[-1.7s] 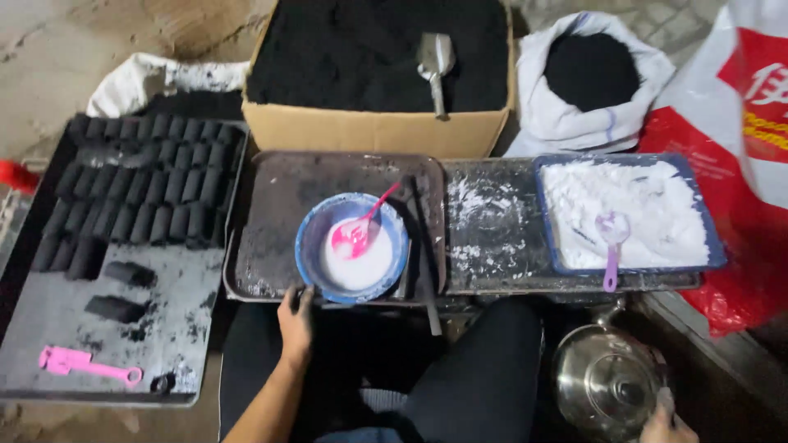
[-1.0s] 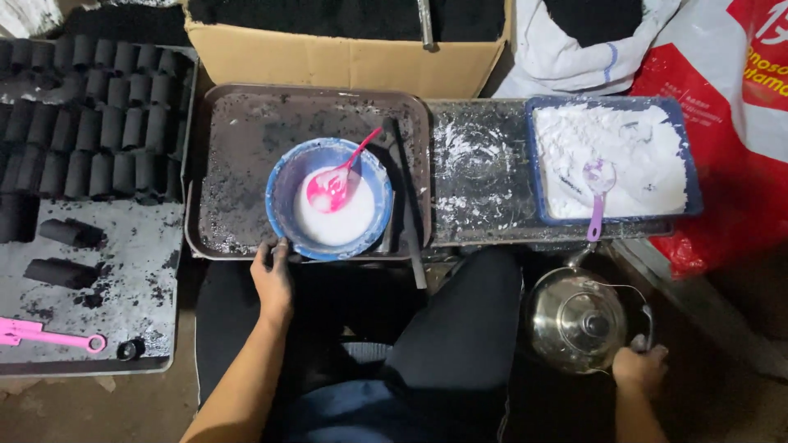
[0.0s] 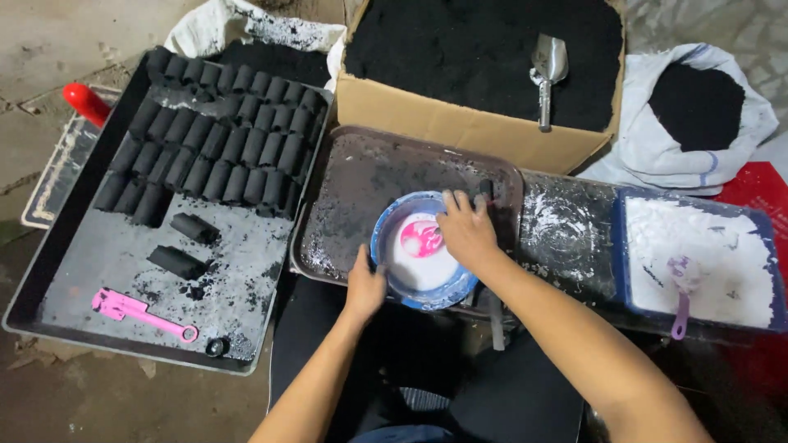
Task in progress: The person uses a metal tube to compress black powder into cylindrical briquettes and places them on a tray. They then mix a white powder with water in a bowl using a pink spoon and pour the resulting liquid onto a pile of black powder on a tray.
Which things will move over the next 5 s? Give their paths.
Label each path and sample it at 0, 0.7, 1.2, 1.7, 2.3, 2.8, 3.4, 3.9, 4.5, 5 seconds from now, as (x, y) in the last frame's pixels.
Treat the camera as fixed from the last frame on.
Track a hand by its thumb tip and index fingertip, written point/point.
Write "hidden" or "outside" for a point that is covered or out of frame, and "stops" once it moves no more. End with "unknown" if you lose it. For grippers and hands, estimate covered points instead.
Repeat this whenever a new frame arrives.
pink plastic spoon: (433, 233) (458, 222) (424, 242) (429, 268) (460, 237) (446, 243) (428, 265) (465, 228) (433, 240) (435, 263)
left hand: (387, 260)/(367, 241) (380, 272)/(353, 251) (382, 269)/(355, 249) (384, 272)/(353, 257) (389, 274)/(365, 244) (389, 273)/(360, 246) (387, 274)/(358, 247) (396, 273)/(372, 243) (393, 263)/(374, 238) (383, 247)/(367, 240)
right hand: (446, 230)/(443, 222) (466, 233)/(457, 212) (428, 253)/(421, 238) (436, 287)/(432, 264) (455, 247)/(466, 236) (444, 251)/(453, 242) (424, 282)/(436, 257) (468, 233)/(472, 224) (440, 246)/(442, 233) (447, 268)/(443, 253)

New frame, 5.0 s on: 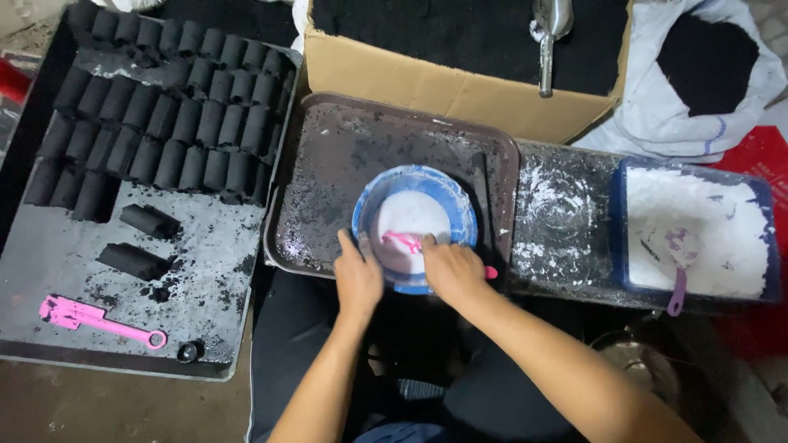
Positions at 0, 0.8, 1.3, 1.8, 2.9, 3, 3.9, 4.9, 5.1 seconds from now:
blue plastic bowl: (415, 229) (420, 234) (417, 232) (413, 226) (401, 216) (396, 214) stops
pink plastic spoon: (422, 247) (432, 214) (415, 251) (438, 255) (425, 236) (434, 213) (410, 247) (408, 212) (429, 188)
left hand: (363, 240)/(346, 232) (382, 211)/(376, 196) (372, 206)/(374, 195) (362, 203)/(363, 192) (352, 199)/(351, 189) (348, 195)/(350, 184) (341, 196)/(348, 189) (340, 195)/(345, 185) (348, 192)/(348, 181)
right hand: (436, 258)/(431, 239) (442, 228)/(443, 210) (431, 257)/(419, 242) (452, 263)/(443, 252) (436, 239)/(428, 229) (445, 217)/(439, 205) (420, 240)/(410, 236) (418, 215)/(413, 211) (441, 187)/(438, 178)

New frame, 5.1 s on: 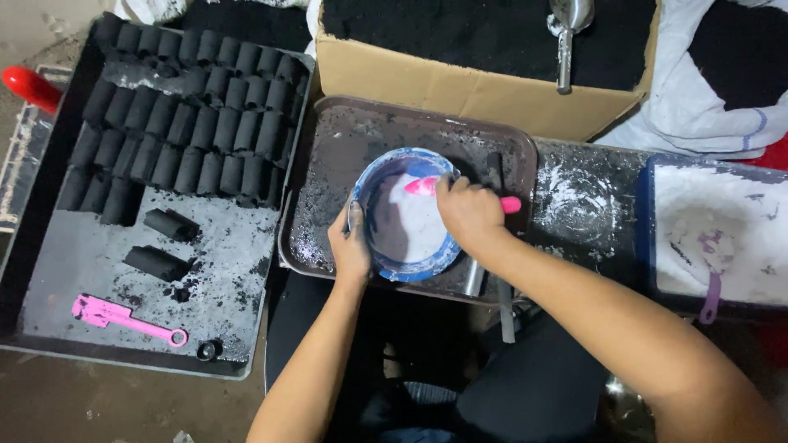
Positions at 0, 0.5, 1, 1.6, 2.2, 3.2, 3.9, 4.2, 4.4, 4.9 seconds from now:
blue plastic bowl: (409, 215) (413, 223) (414, 225) (413, 229) (411, 232) (411, 236) (407, 235) stops
pink plastic spoon: (443, 191) (455, 225) (456, 239) (459, 244) (453, 255) (441, 266) (410, 260) (418, 252) (441, 237) (445, 240)
left hand: (360, 196)/(361, 184) (359, 205)/(358, 195) (359, 208)/(357, 197) (354, 214)/(352, 201) (352, 222)/(349, 210) (352, 232)/(351, 219) (346, 237)/(348, 223) stops
right hand: (456, 191)/(453, 181) (464, 237)/(467, 223) (461, 254)/(465, 238) (466, 263)/(469, 243) (459, 279)/(464, 261) (441, 284)/(447, 278) (413, 269)/(420, 263) (409, 257)/(412, 250) (454, 258)/(445, 237) (464, 260)/(450, 235)

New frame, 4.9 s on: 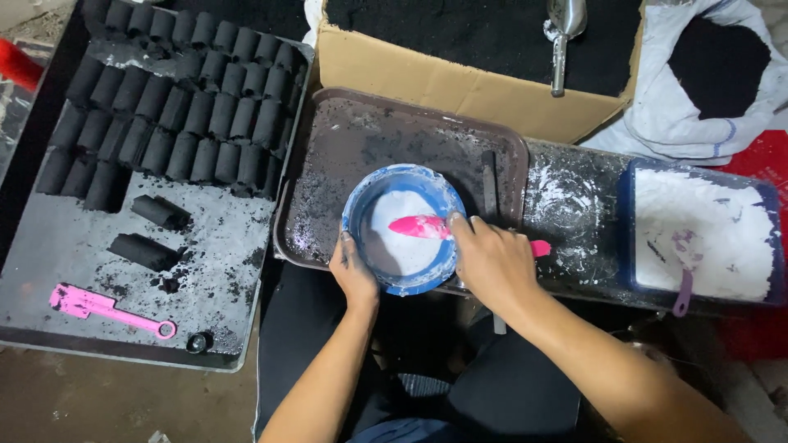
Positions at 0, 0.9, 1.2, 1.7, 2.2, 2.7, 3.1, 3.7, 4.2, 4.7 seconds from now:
blue plastic bowl: (404, 229) (403, 230) (403, 223) (405, 220) (406, 219) (409, 221) (405, 218) (405, 216) (401, 213) (410, 213)
pink plastic spoon: (449, 233) (458, 227) (462, 216) (438, 205) (425, 234) (425, 264) (446, 202) (427, 262) (397, 197) (449, 232)
right hand: (467, 252)/(454, 227) (478, 240)/(467, 219) (483, 229)/(470, 207) (444, 219)/(448, 203) (424, 258)/(432, 234) (427, 280)/(428, 256) (456, 219)/(457, 202) (438, 261)/(431, 252) (405, 199)/(403, 196) (457, 251)/(457, 231)

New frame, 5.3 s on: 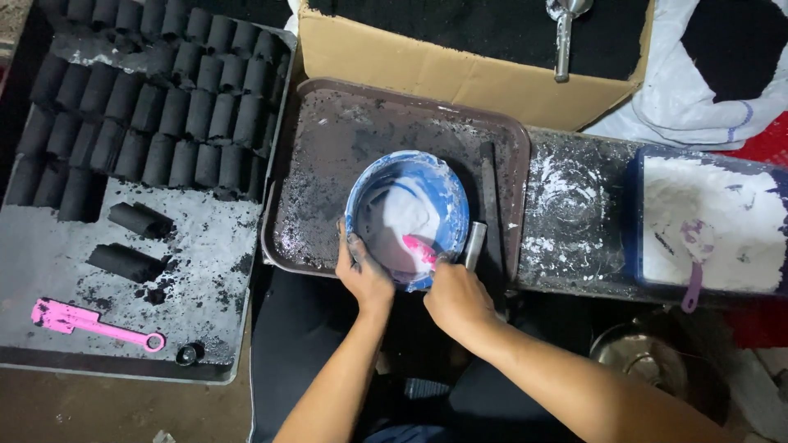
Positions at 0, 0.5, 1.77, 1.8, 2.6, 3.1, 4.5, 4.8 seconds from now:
pink plastic spoon: (435, 262) (402, 243) (421, 248) (423, 237) (393, 223) (435, 244) (435, 246) (401, 236)
right hand: (435, 289)/(444, 276) (404, 254)/(412, 247) (435, 261)/(420, 243) (438, 254)/(423, 236) (405, 230)/(403, 233) (439, 280)/(440, 256) (445, 273)/(444, 254) (403, 254)/(403, 244)

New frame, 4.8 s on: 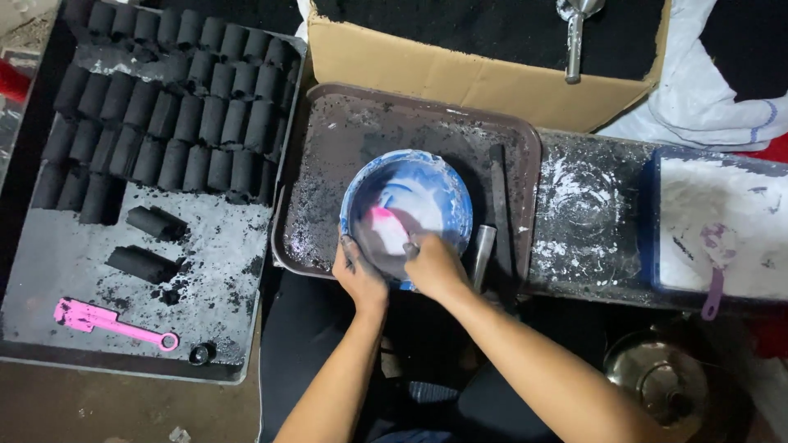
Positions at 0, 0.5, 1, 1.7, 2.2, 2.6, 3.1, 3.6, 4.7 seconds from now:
pink plastic spoon: (408, 239) (448, 228) (428, 228) (415, 250) (411, 211) (446, 243) (438, 254) (424, 198) (416, 208)
left hand: (344, 235)/(345, 219) (343, 234)/(344, 217) (342, 233)/(353, 220) (350, 227)/(362, 221) (349, 230)/(363, 221) (344, 227)/(367, 226) (341, 232)/(348, 218) stops
right hand: (409, 257)/(409, 247) (452, 264)/(454, 232) (438, 262)/(432, 226) (426, 277)/(418, 261) (428, 230)/(411, 209) (461, 251)/(452, 247) (456, 264)/(448, 263) (433, 208)/(427, 202) (433, 230)/(428, 227)

